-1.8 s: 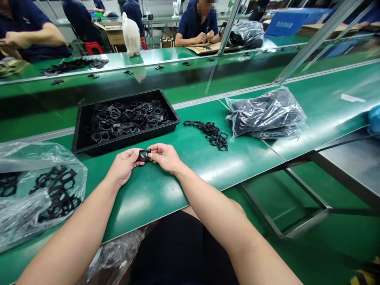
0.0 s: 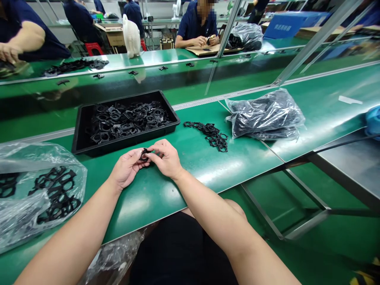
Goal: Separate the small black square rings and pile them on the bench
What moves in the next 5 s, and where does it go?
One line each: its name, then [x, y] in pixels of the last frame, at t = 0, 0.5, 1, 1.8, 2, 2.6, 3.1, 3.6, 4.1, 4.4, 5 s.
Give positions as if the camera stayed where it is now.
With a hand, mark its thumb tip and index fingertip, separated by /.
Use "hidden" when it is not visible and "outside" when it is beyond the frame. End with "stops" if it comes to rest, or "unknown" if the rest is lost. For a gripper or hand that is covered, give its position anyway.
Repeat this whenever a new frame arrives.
left hand: [143, 152]/[147, 151] [146, 156]/[149, 154] [144, 155]/[147, 147] [141, 151]/[149, 150] [147, 156]/[144, 149] [149, 159]/[150, 154] [146, 155]/[143, 151] [148, 159]/[149, 157] [146, 157]/[144, 150] [144, 154]/[139, 145] [141, 150]/[135, 146]

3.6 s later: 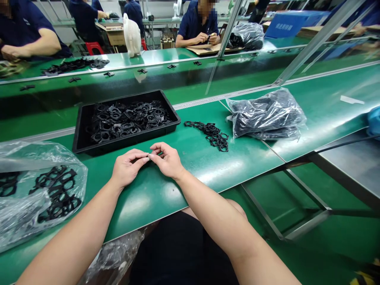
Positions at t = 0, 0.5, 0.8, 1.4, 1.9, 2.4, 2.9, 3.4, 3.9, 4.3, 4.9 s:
small black square ring: hidden hidden hidden hidden hidden hidden [182, 148] [178, 163] [171, 171] [152, 156] [149, 155]
black plastic bracket: hidden hidden hidden hidden hidden hidden hidden [60, 183] [125, 169] [145, 158] [145, 155]
left hand: [149, 159]/[149, 156] [147, 157]/[145, 150] [145, 153]/[140, 144] [142, 150]/[136, 146] [139, 148]/[136, 146] [140, 150]/[138, 147] [132, 168]/[133, 163] [71, 185]/[62, 186] [129, 177]/[131, 164] [148, 162]/[150, 153] [146, 160]/[146, 150]
right hand: [149, 154]/[149, 151] [148, 153]/[151, 148] [150, 153]/[152, 150] [148, 153]/[154, 152] [183, 130]/[184, 122] [180, 132]/[181, 132] [182, 148]/[182, 144] [177, 161]/[178, 165] [171, 166]/[175, 166] [149, 153]/[154, 151] [149, 152]/[151, 148]

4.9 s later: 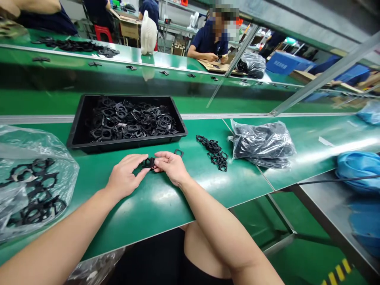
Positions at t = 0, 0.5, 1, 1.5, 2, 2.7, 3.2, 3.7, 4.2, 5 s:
small black square ring: [152, 163] [152, 165] [152, 166] [149, 166] [149, 167] [149, 168] [149, 170] [148, 170] [150, 167] [151, 171]
black plastic bracket: [147, 163] [148, 165] [148, 167] [148, 168] [148, 168] [147, 169] [147, 170] [146, 170] [148, 168] [150, 173]
left hand: [148, 169]/[150, 157] [151, 170]/[151, 157] [151, 171]/[150, 157] [149, 165]/[147, 164] [148, 162]/[145, 165] [148, 163]/[147, 161] [148, 163]/[146, 166] [146, 164]/[145, 160] [148, 164]/[149, 160] [151, 171]/[152, 168]
right hand: [154, 162]/[155, 156] [152, 164]/[153, 157] [154, 164]/[155, 158] [153, 166]/[154, 160] [153, 166]/[154, 160] [152, 168]/[154, 161] [151, 170]/[154, 163] [151, 170]/[154, 164] [155, 163]/[155, 165] [153, 169]/[153, 171]

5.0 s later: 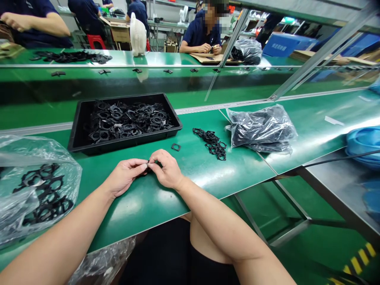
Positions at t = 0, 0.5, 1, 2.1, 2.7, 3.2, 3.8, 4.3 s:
left hand: [148, 165]/[149, 163] [145, 163]/[146, 156] [144, 163]/[146, 156] [148, 164]/[149, 157] [147, 166]/[145, 159] stops
right hand: [149, 163]/[150, 165] [150, 161]/[152, 162] [149, 161]/[151, 161] [154, 155]/[152, 159] [151, 161]/[148, 163] [150, 161]/[149, 160] [152, 159]/[150, 160] [152, 155]/[152, 154]

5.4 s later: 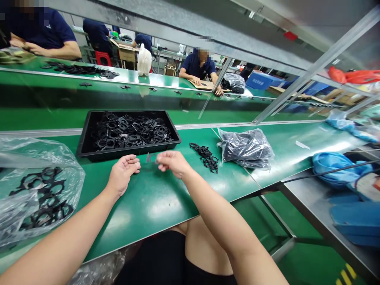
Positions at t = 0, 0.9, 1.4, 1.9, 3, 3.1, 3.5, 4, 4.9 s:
small black square ring: hidden [171, 160] [174, 160] [178, 156] [176, 158] [178, 157] [170, 164] [166, 170] [167, 171]
black plastic bracket: hidden hidden hidden hidden [110, 167] [133, 167] [162, 166] [160, 169] [164, 172]
left hand: [141, 164]/[137, 158] [159, 153]/[160, 143] [147, 124]/[143, 119] [72, 180]/[66, 179] [112, 166]/[108, 165] [135, 166]/[130, 166] [162, 173]/[162, 161] [160, 174]/[160, 162] [166, 178]/[167, 166]
right hand: [155, 157]/[159, 157] [171, 160]/[171, 160] [174, 158]/[172, 159] [178, 156]/[178, 151] [179, 155]/[176, 155] [181, 155]/[179, 155] [173, 163]/[172, 161] [170, 171]/[169, 166] [170, 171]/[168, 164]

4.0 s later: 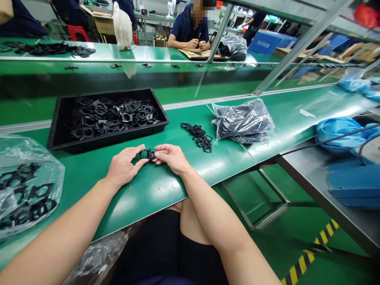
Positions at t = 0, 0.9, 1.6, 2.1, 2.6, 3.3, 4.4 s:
small black square ring: [151, 154] [154, 155] [150, 155] [148, 159] [148, 159] [149, 157] [149, 163]
black plastic bracket: [146, 154] [149, 157] [148, 156] [147, 160] [146, 160] [147, 158] [148, 165]
left hand: [146, 159]/[145, 147] [152, 162]/[153, 150] [150, 159]/[146, 147] [147, 157]/[147, 157] [147, 156]/[147, 156] [145, 156]/[147, 150] [150, 163]/[151, 159]
right hand: [154, 155]/[155, 149] [154, 155]/[154, 148] [153, 157]/[153, 150] [151, 158]/[151, 152] [150, 158]/[150, 152] [153, 154]/[153, 154] [149, 158]/[153, 158]

